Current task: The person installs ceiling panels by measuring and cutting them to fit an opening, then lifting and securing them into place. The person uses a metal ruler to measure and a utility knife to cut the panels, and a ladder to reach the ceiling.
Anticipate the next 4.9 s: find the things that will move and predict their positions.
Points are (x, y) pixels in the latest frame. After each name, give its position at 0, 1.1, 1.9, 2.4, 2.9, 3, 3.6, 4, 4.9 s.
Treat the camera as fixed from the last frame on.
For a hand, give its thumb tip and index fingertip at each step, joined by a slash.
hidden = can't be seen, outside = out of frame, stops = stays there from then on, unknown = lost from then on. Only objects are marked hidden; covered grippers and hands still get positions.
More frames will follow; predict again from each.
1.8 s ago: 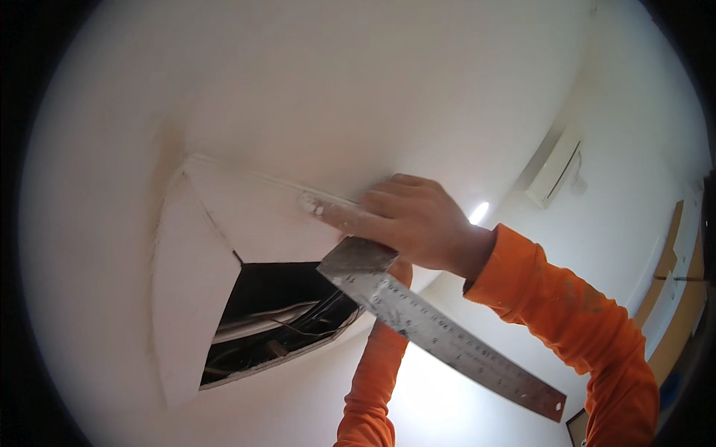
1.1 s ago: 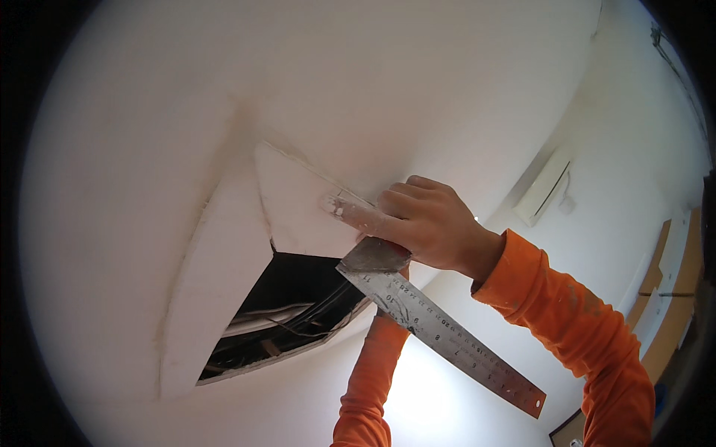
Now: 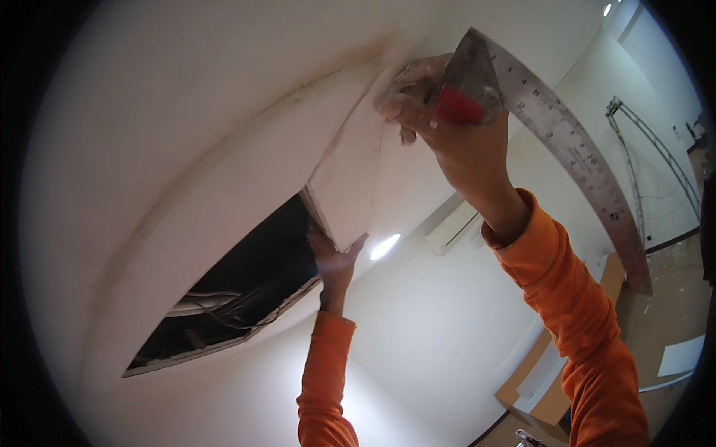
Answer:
metal try square with red handle: (531, 98) (577, 44) (588, 71) (608, 54) (571, 33) (556, 32) (518, 38) (572, 31) (591, 97)
white mitred ceiling panel strip: (347, 184) (350, 168) (344, 164) (339, 165) (346, 176) (346, 173) (347, 177) (346, 176) (353, 174)
left hand: (368, 237)/(321, 216) (366, 236)/(312, 215) (365, 235)/(312, 215) (364, 235)/(311, 218) (363, 235)/(313, 216) (363, 235)/(312, 218) (363, 236)/(307, 221) (363, 237)/(307, 221) (364, 235)/(311, 217)
right hand: (376, 114)/(399, 80) (357, 108)/(398, 76) (346, 110)/(389, 86) (349, 110)/(394, 83) (345, 112)/(384, 84) (349, 118)/(386, 90) (328, 112)/(357, 74) (349, 105)/(396, 79) (351, 95)/(402, 74)

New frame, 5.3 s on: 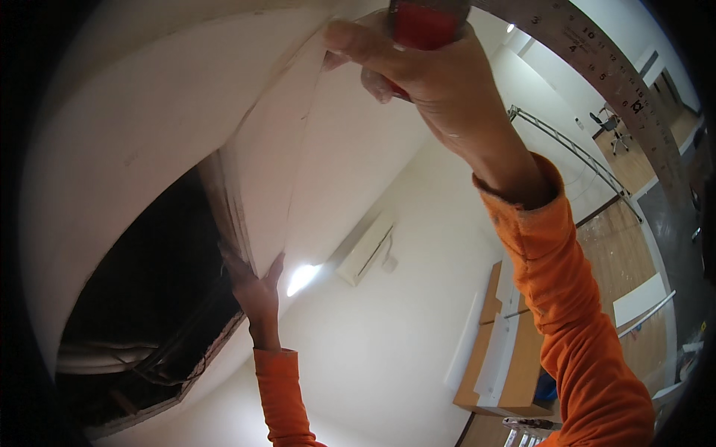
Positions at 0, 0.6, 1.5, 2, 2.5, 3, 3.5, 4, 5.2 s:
metal try square with red handle: (565, 31) (516, 55) (529, 25) (550, 25) (567, 22) (562, 24) (583, 34) (562, 46) (403, 50)
white mitred ceiling panel strip: (265, 162) (271, 176) (275, 172) (271, 170) (266, 165) (264, 163) (257, 167) (254, 166) (226, 184)
left hand: (281, 257)/(221, 242) (282, 256)/(222, 242) (281, 256)/(222, 242) (281, 256)/(222, 242) (282, 256)/(222, 241) (282, 256)/(221, 242) (280, 257)/(222, 243) (280, 258)/(222, 243) (275, 266)/(256, 261)
right hand: (315, 32)/(356, 52) (270, 119)/(308, 80) (305, 59)/(331, 65) (298, 56)/(335, 44) (308, 60)/(354, 56) (306, 49)/(345, 50) (306, 54)/(348, 55) (303, 50)/(351, 53) (379, 63)/(372, 65)

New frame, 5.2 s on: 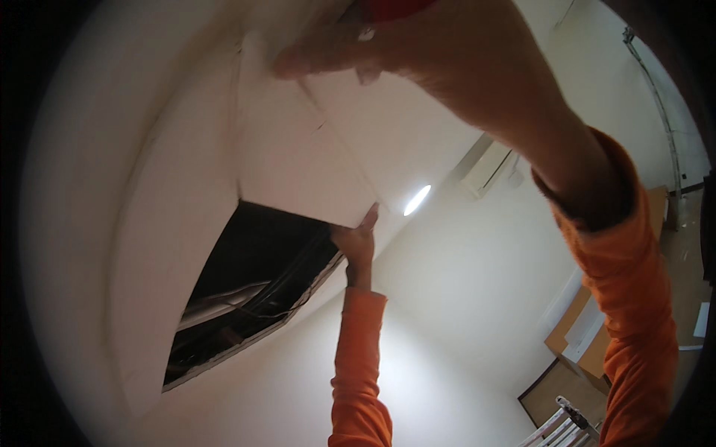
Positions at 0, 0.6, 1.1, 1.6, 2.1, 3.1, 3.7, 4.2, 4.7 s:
metal try square with red handle: (397, 7) outside outside hidden hidden hidden hidden hidden (524, 205)
white mitred ceiling panel strip: (296, 162) (293, 158) (305, 152) (315, 147) (319, 143) (319, 153) (296, 162) (323, 180) (333, 198)
left hand: (377, 206)/(357, 202) (370, 203)/(359, 203) (378, 205)/(342, 195) (375, 201)/(347, 195) (378, 203)/(324, 193) (380, 207)/(329, 196) (374, 200)/(332, 191) (382, 194)/(343, 183) (374, 198)/(351, 187)
right hand: (316, 97)/(378, 31) (246, 49)/(362, 37) (274, 43)/(395, 43) (255, 33)/(321, 21) (235, 52)/(316, 48) (235, 66)/(350, 37) unknown

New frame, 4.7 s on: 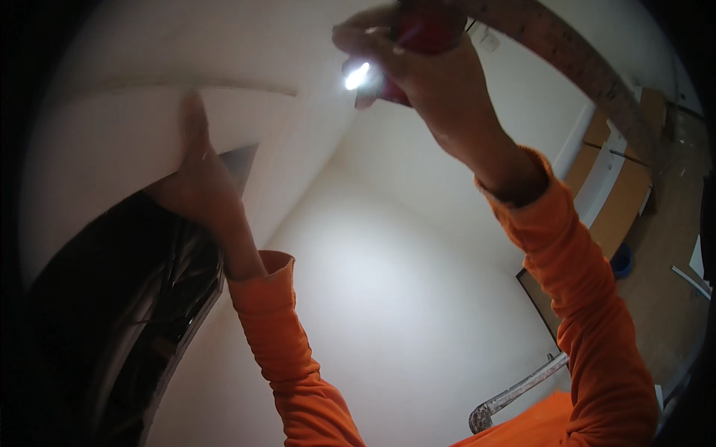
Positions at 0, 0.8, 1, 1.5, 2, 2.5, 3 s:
metal try square with red handle: (537, 31) (574, 92) (633, 129) hidden hidden hidden hidden
white mitred ceiling panel strip: (117, 145) (186, 157) (213, 149) (231, 148) (128, 150) (83, 83) (75, 79)
left hand: (191, 97)/(151, 103) (151, 154)/(133, 156) (193, 132)/(142, 126) (187, 114)/(135, 150) (153, 129)/(118, 142) (131, 106)/(114, 139) (127, 105)/(109, 127)
right hand: (349, 32)/(352, 32) (478, 64)/(463, 42) (506, 43)/(460, 5) unknown

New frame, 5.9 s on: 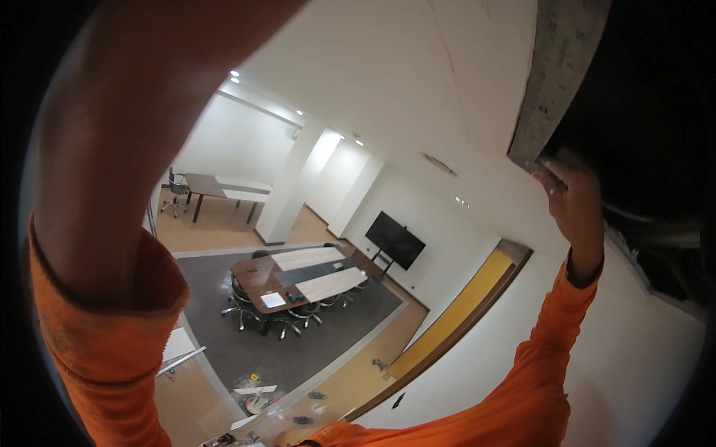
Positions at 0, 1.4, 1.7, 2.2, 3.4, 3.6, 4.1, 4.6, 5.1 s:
metal try square with red handle: (556, 73) (571, 94) (586, 110) (517, 233) (409, 224) (420, 217) (428, 206) (434, 205) (406, 208)
white mitred ceiling panel strip: (492, 67) hidden hidden (535, 8) (484, 55) (466, 48) (453, 45) (458, 15) (444, 6)
right hand: (542, 179)/(542, 166) (544, 176)/(549, 165) (559, 174)/(564, 158) (444, 257)/(453, 246) (410, 145)/(425, 146) (422, 127)/(422, 134) (434, 120)/(446, 134) (434, 109)/(438, 119) (417, 144)/(423, 118)

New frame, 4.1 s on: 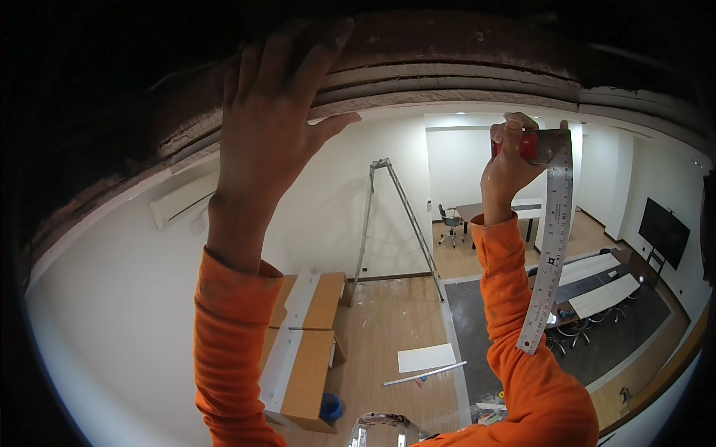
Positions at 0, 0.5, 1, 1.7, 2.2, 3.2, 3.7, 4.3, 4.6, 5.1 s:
metal try square with red handle: (557, 207) (565, 203) (531, 216) (546, 186) (545, 179) (515, 137) (496, 126) (462, 132) (398, 138) (517, 115)
white mitred ceiling panel strip: (392, 103) (358, 102) (362, 90) (369, 12) outside outside outside hidden hidden hidden
left hand: (339, 117)/(344, 34) (343, 106)/(345, 26) (341, 82)/(367, 19) (306, 99)/(295, 10) (311, 110)/(308, 15) (261, 101)/(256, 52) (255, 103)/(251, 46) (227, 107)/(223, 26) (197, 105)/(196, 44) (236, 109)/(256, 57)
right hand: (510, 118)/(549, 116) (508, 105)/(524, 109) (515, 149)/(506, 121) (545, 150)/(543, 106) (555, 141)/(549, 105) (534, 136)/(520, 148) (529, 126)/(515, 132) (518, 132)/(490, 136) (449, 121)/(400, 129) (558, 138)/(542, 148)

